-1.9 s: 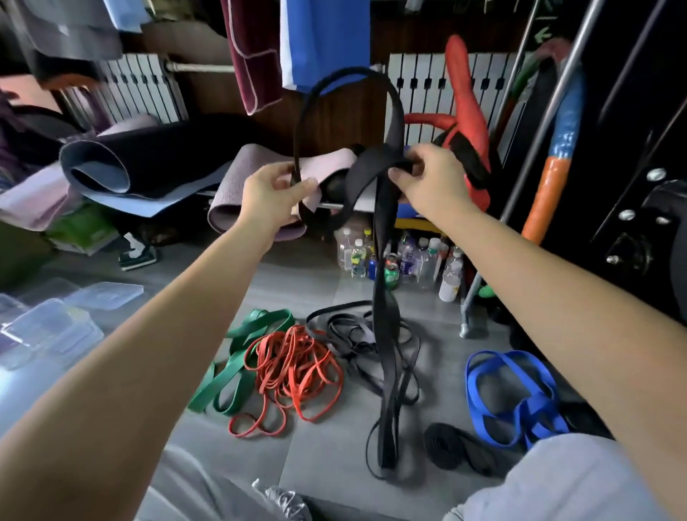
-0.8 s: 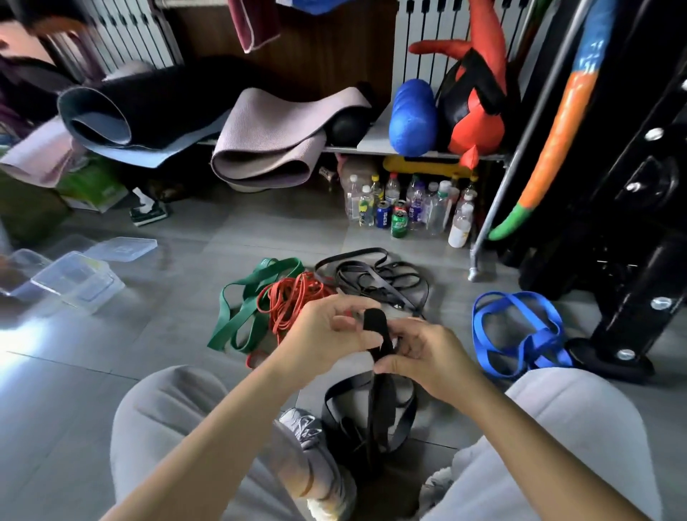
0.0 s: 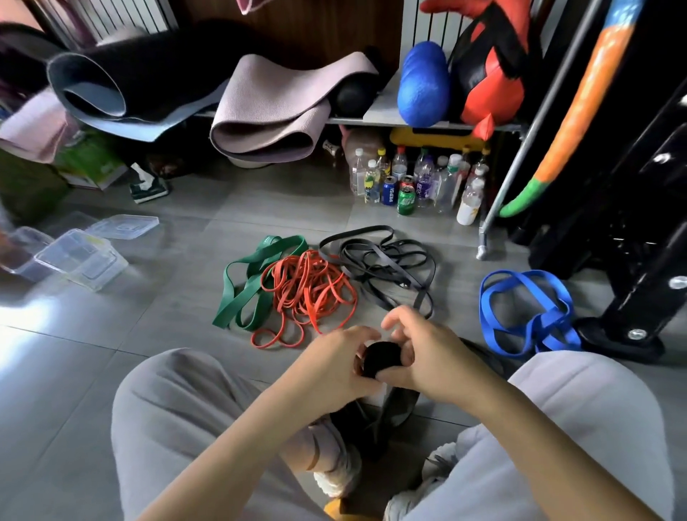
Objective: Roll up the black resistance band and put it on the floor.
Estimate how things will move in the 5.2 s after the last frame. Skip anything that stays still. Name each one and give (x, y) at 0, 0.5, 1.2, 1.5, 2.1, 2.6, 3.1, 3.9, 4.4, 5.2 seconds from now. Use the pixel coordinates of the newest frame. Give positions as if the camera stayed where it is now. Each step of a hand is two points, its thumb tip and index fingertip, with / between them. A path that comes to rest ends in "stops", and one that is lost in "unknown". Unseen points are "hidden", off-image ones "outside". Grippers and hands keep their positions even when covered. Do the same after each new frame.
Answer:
wide black resistance band: (382, 361) (373, 329) (374, 337) (379, 325) (379, 316) (382, 330) (379, 322) (365, 227) (355, 98) (333, 22)
left hand: (382, 383)/(387, 334) (372, 352)/(374, 318) (375, 348)/(386, 317) (377, 339)/(377, 306) (368, 340)/(368, 305) (376, 345)/(375, 293) (373, 335)/(381, 308) (355, 239)/(367, 201) (357, 127)/(350, 82) (317, 25)/(328, 14)
right hand: (379, 372)/(380, 335) (380, 361)/(381, 326) (376, 357)/(370, 330) (379, 350)/(381, 310) (393, 338)/(387, 300) (384, 350)/(380, 321) (386, 353)/(385, 313) (374, 272)/(371, 231) (355, 135)/(356, 104) (348, 62)/(347, 21)

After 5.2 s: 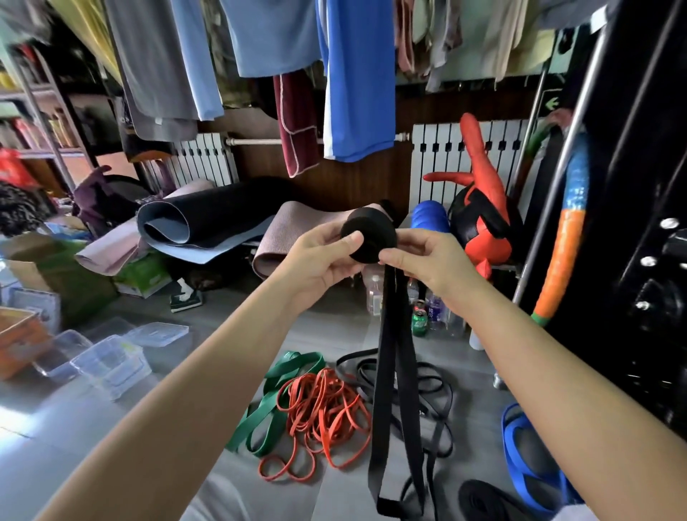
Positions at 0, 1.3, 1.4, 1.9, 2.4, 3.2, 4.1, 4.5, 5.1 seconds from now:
wide black resistance band: (369, 236) (376, 322) (377, 328) (388, 361) (380, 404) (382, 370) (374, 340) (388, 336) (384, 366)
left hand: (360, 238)/(365, 229) (370, 328)/(371, 302) (370, 333)/(370, 311) (379, 369)/(374, 341) (380, 410)/(384, 381) (373, 375)/(366, 342) (370, 349)/(374, 318) (380, 341)/(377, 311) (380, 375)/(389, 334)
right hand: (378, 258)/(378, 238) (385, 335)/(386, 311) (385, 339)/(384, 311) (394, 382)/(395, 354) (383, 425)/(384, 390) (394, 392)/(393, 361) (399, 392)/(390, 354) (403, 364)/(402, 335) (391, 381)/(390, 354)

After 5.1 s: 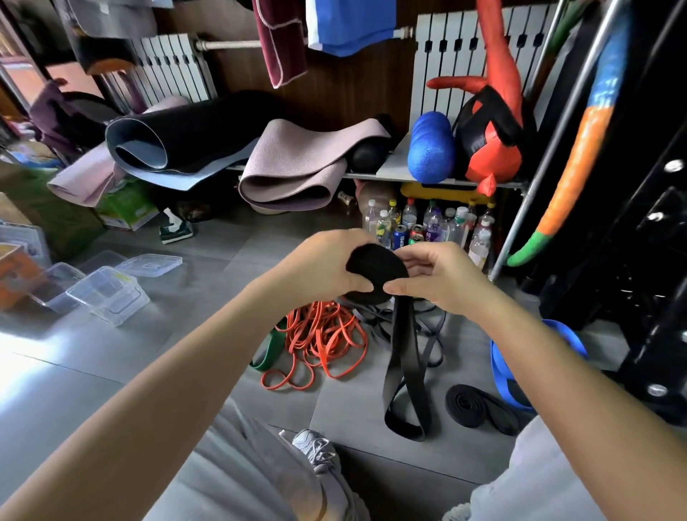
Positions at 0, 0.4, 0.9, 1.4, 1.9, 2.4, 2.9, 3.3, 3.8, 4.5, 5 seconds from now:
wide black resistance band: (376, 274) (376, 248) (380, 283) (386, 280) (384, 291) (379, 283) (339, 235) (313, 256) (364, 293) (386, 303) (393, 303)
left hand: (372, 284)/(382, 242) (370, 257)/(367, 220) (373, 290)/(368, 226) (382, 290)/(390, 235) (385, 301)/(365, 266) (372, 282)/(394, 233) (328, 236)/(341, 180) (305, 255)/(314, 208) (353, 291)/(373, 249) (380, 297)/(385, 277) (387, 312)/(393, 281)
right hand: (384, 289)/(383, 261) (409, 291)/(406, 258) (395, 297)/(394, 270) (403, 302)/(403, 264) (404, 307)/(409, 277) (400, 360)/(397, 334) (406, 387)/(408, 375) (454, 357)/(454, 368) (392, 349)/(404, 310) (402, 324)/(400, 286) (403, 319)/(402, 283)

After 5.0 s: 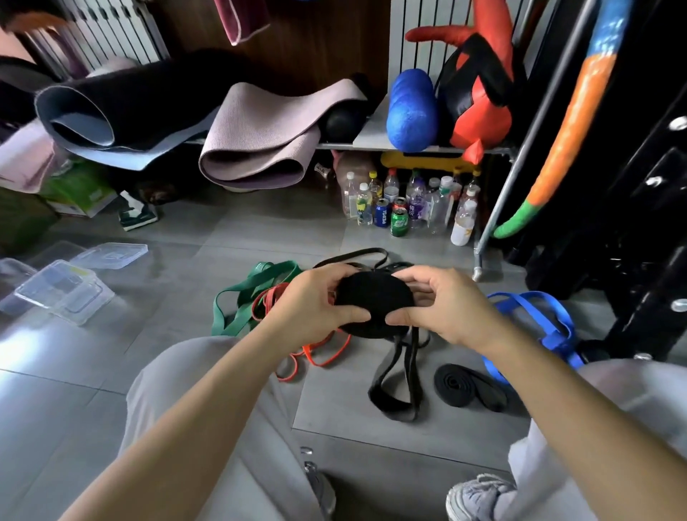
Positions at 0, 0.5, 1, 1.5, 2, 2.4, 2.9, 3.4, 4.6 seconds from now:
wide black resistance band: (374, 304) (384, 287) (405, 323) (389, 297) (393, 327) (387, 306) (398, 354) (389, 319) (471, 379)
left hand: (366, 314)/(373, 279) (373, 295)/(369, 269) (389, 328)/(403, 284) (376, 306)/(371, 260) (381, 333)/(396, 282) (379, 313)/(373, 259) (388, 353)/(411, 302) (384, 318)/(382, 270) (436, 360)/(437, 363)
right hand: (385, 323)/(382, 279) (412, 313)/(410, 277) (407, 336)/(407, 300) (417, 321)/(422, 293) (408, 342)/(405, 306) (418, 337)/(415, 286) (407, 358)/(403, 311) (424, 342)/(422, 290) (477, 382)/(496, 385)

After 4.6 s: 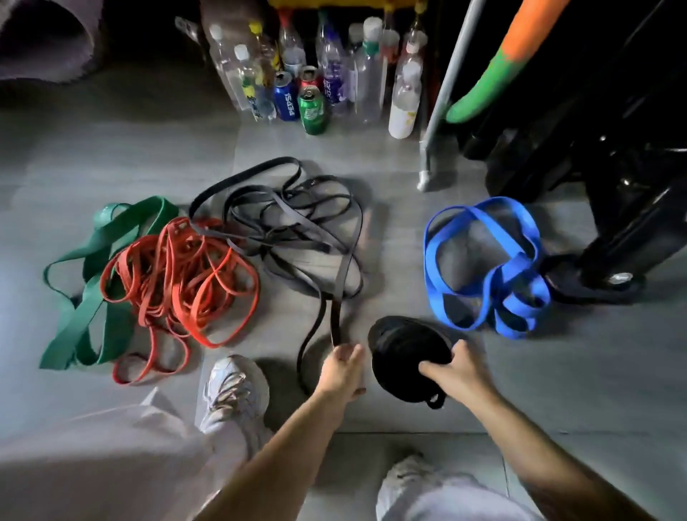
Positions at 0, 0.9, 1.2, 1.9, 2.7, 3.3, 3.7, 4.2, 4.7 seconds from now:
wide black resistance band: (409, 359) (467, 334) (475, 340) (486, 376) (433, 412) (422, 404) (421, 405) (400, 372) (404, 370)
coiled black resistance band: hidden (409, 350) (397, 343) (388, 338) (387, 351) (389, 347) (392, 354) (351, 359) (342, 365)
left hand: (360, 342)/(362, 344) (393, 353)/(416, 312) (387, 339)/(391, 310) (422, 374)/(441, 332) (390, 393)/(391, 386) (392, 393)/(410, 367) (380, 391)/(411, 333) (373, 382)/(334, 336) (338, 357)/(310, 329)
right hand: (417, 365)/(441, 361) (471, 338)/(478, 343) (479, 344)/(485, 352) (494, 378)/(505, 394) (437, 413)/(467, 411) (428, 401)/(452, 404) (425, 400)/(453, 400) (405, 366)/(430, 357) (414, 355)/(442, 346)

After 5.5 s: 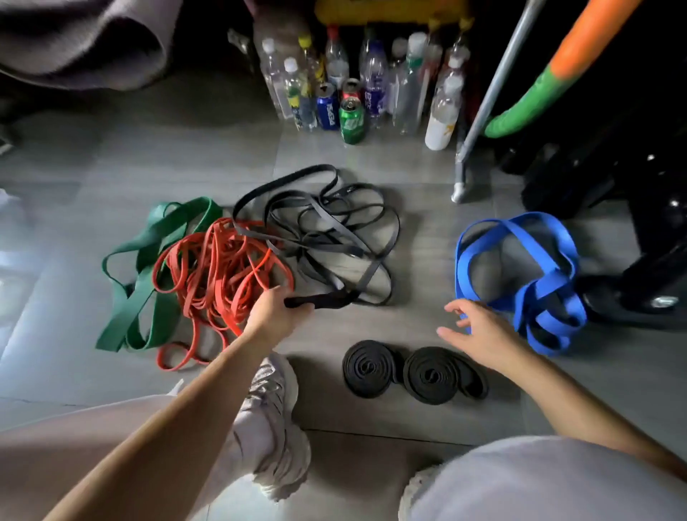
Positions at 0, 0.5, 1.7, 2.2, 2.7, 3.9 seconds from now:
thin black resistance band: (327, 236) (277, 155) (199, 285) (236, 295) (239, 278) (263, 321)
right hand: (437, 332)/(444, 312) (112, 248)/(105, 154) outside outside outside (140, 508)/(124, 475)

